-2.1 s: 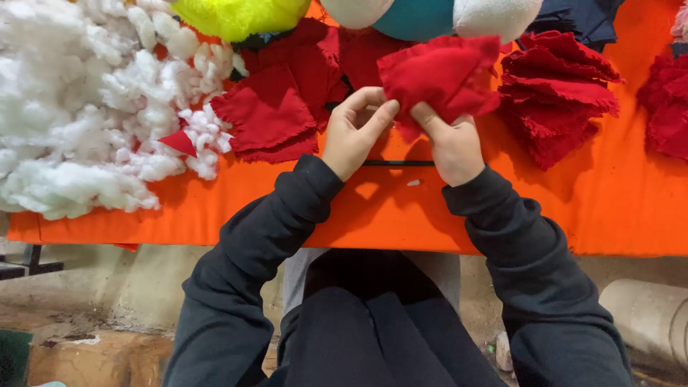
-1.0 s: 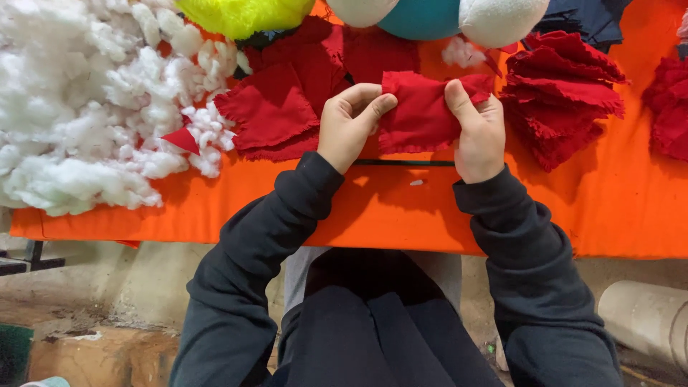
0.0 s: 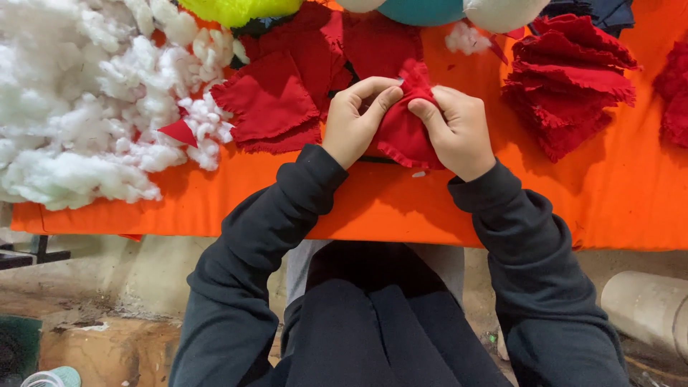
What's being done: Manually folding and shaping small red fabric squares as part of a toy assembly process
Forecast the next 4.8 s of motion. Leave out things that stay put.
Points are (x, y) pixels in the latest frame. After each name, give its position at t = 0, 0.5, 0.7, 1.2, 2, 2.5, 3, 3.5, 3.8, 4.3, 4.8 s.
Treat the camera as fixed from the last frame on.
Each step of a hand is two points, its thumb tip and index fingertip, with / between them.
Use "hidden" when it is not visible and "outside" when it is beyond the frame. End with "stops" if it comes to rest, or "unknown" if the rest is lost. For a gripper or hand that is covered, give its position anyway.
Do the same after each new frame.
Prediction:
red stitched fabric square: (411, 127) (414, 128) (417, 139) (407, 59) (449, 80) (449, 81) (451, 81) (429, 60) (426, 63) stops
left hand: (400, 86)/(407, 84) (400, 95)/(406, 91) (415, 110)/(417, 107) (382, 79)/(371, 62) (402, 96)/(402, 88) (415, 113)/(414, 104) (413, 114)/(414, 102) (395, 93)/(395, 81) (391, 91)/(393, 80) (395, 93)/(395, 89) (389, 85)/(388, 86)
right hand: (414, 98)/(418, 120) (415, 94)/(419, 91) (434, 90)/(440, 120) (446, 78)/(459, 51) (414, 107)/(427, 78) (429, 92)/(431, 81) (431, 89)/(437, 75) (456, 71)/(455, 56) (468, 65)/(449, 76) (459, 75)/(472, 70) (453, 69)/(445, 60)

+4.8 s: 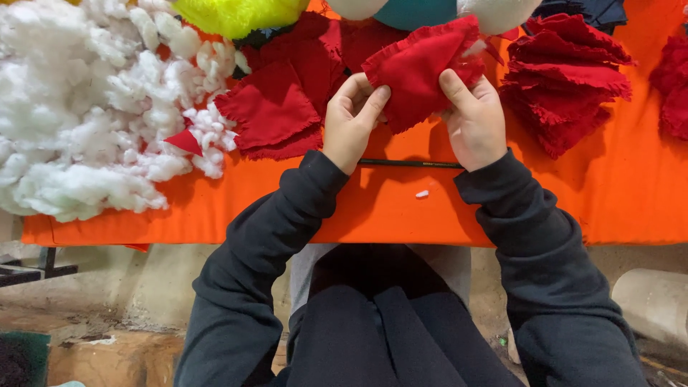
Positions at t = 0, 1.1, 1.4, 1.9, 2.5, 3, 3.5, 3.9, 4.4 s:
red stitched fabric square: (419, 71) (441, 72) (416, 71) (394, 96) (401, 87) (411, 95) (411, 92) (421, 96) (420, 105)
left hand: (386, 89)/(385, 90) (399, 96)/(396, 84) (371, 79)/(379, 68) (369, 70)/(364, 57) (386, 85)/(386, 69) (405, 101)/(410, 82) (397, 95)/(397, 87) (413, 112)/(414, 89) (413, 110)/(406, 105)
right hand: (447, 71)/(440, 63) (425, 85)/(431, 68) (440, 78)/(430, 71) (419, 98)/(419, 65) (420, 95)/(410, 78) (424, 94)/(428, 93) (414, 109)/(419, 78) (434, 82)/(429, 90) (422, 92)/(431, 104)

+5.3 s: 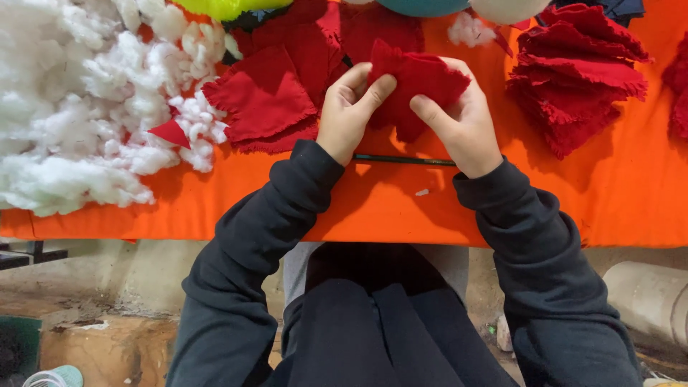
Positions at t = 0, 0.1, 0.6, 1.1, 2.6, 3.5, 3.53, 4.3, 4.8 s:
red stitched fabric square: (413, 88) (413, 88) (405, 92) (404, 81) (389, 61) (419, 58) (425, 54) (425, 105) (405, 88)
left hand: (391, 80)/(393, 80) (388, 78)/(397, 77) (409, 100)/(412, 93) (406, 98)/(385, 104) (396, 85)/(391, 69) (400, 89)/(398, 60) (399, 87)/(395, 60) (412, 97)/(409, 92) (401, 92)/(396, 81)
right hand: (414, 97)/(424, 63) (414, 98)/(423, 68) (421, 92)/(411, 71) (422, 91)/(419, 78) (413, 98)/(412, 93) (425, 90)/(423, 69) (425, 89)/(425, 69) (413, 100)/(433, 88) (420, 96)/(432, 89)

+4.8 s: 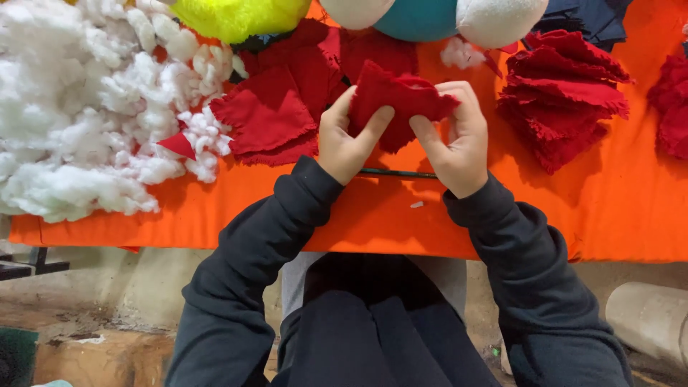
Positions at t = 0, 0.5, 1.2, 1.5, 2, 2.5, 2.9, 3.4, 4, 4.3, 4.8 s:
red stitched fabric square: (398, 104) (400, 100) (399, 103) (404, 99) (398, 93) (392, 91) (391, 94) (392, 94) (407, 97) (406, 94) (410, 81)
left hand: (394, 108)/(389, 98) (400, 109)/(389, 86) (371, 100)/(387, 83) (402, 114)/(391, 84) (403, 115)/(400, 104) (396, 111)/(392, 105) (396, 110)/(391, 116) (399, 112)/(398, 99) (399, 98)/(391, 82) (391, 93)/(389, 86) (381, 88)/(379, 86)
right hand: (411, 112)/(423, 105) (417, 101)/(423, 90) (414, 125)/(419, 113) (428, 110)/(443, 96) (427, 103)/(438, 79) (413, 113)/(435, 85) (408, 115)/(412, 111) (412, 114)/(415, 109) (421, 100)/(422, 87) (408, 106)/(416, 95) (426, 98)/(432, 82)

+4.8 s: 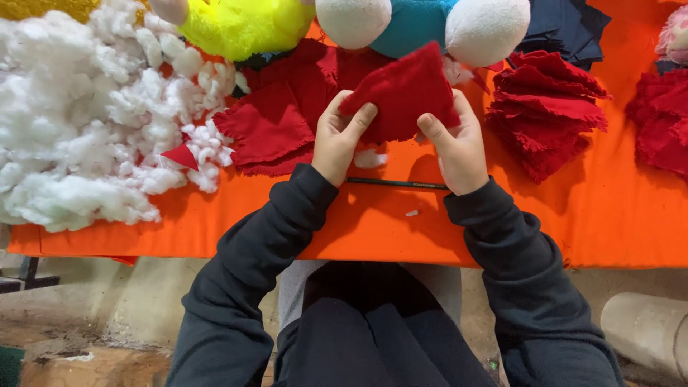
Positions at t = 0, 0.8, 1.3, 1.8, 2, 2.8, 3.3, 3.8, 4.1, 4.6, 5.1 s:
red stitched fabric square: (403, 97) (413, 108) (412, 82) (403, 108) (404, 115) (402, 131) (397, 139) (396, 116) (399, 122) (389, 134) (395, 121)
left hand: (376, 103)/(374, 100) (402, 134)/(391, 125) (389, 108)/(384, 88) (390, 112)/(385, 106) (397, 130)/(384, 120) (405, 133)/(399, 122) (399, 133)/(396, 126) (401, 123)/(392, 117) (409, 141)/(399, 113) (396, 134)/(384, 139) (408, 134)/(394, 88)
right hand: (418, 112)/(424, 97) (426, 110)/(434, 93) (396, 124)/(401, 111) (401, 131)/(406, 114) (408, 126)/(418, 110) (412, 124)/(418, 113) (413, 122)/(410, 119) (418, 115)/(419, 110) (415, 122)/(425, 121) (404, 134)/(411, 114) (408, 125)/(412, 114)

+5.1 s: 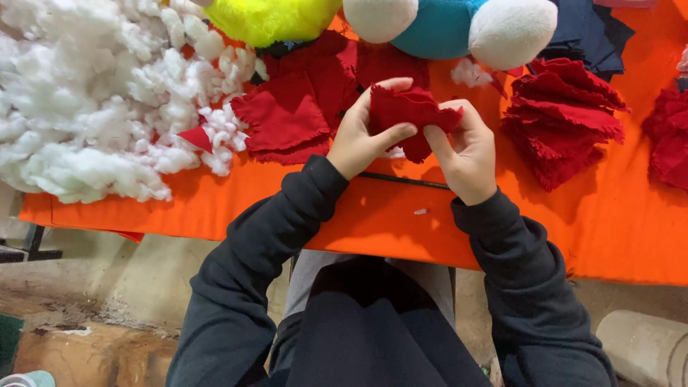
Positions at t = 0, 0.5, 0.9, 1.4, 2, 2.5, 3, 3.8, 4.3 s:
red stitched fabric square: (411, 118) (413, 123) (412, 124) (409, 118) (405, 120) (399, 114) (397, 116) (411, 137) (408, 130)
left hand: (424, 131)/(413, 85) (418, 138)/(409, 129) (417, 129)/(414, 118) (414, 129)/(410, 110) (408, 125)/(401, 118) (395, 114)/(394, 107) (388, 121)/(396, 122) (397, 132)/(410, 120) (391, 135)/(405, 113)
right hand: (424, 123)/(428, 113) (432, 118)/(436, 117) (429, 118)/(426, 114) (417, 125)/(420, 116) (412, 130)/(426, 106) (420, 141)/(448, 123) (415, 136)/(418, 121) (432, 137)/(443, 143) (420, 126)/(436, 140)

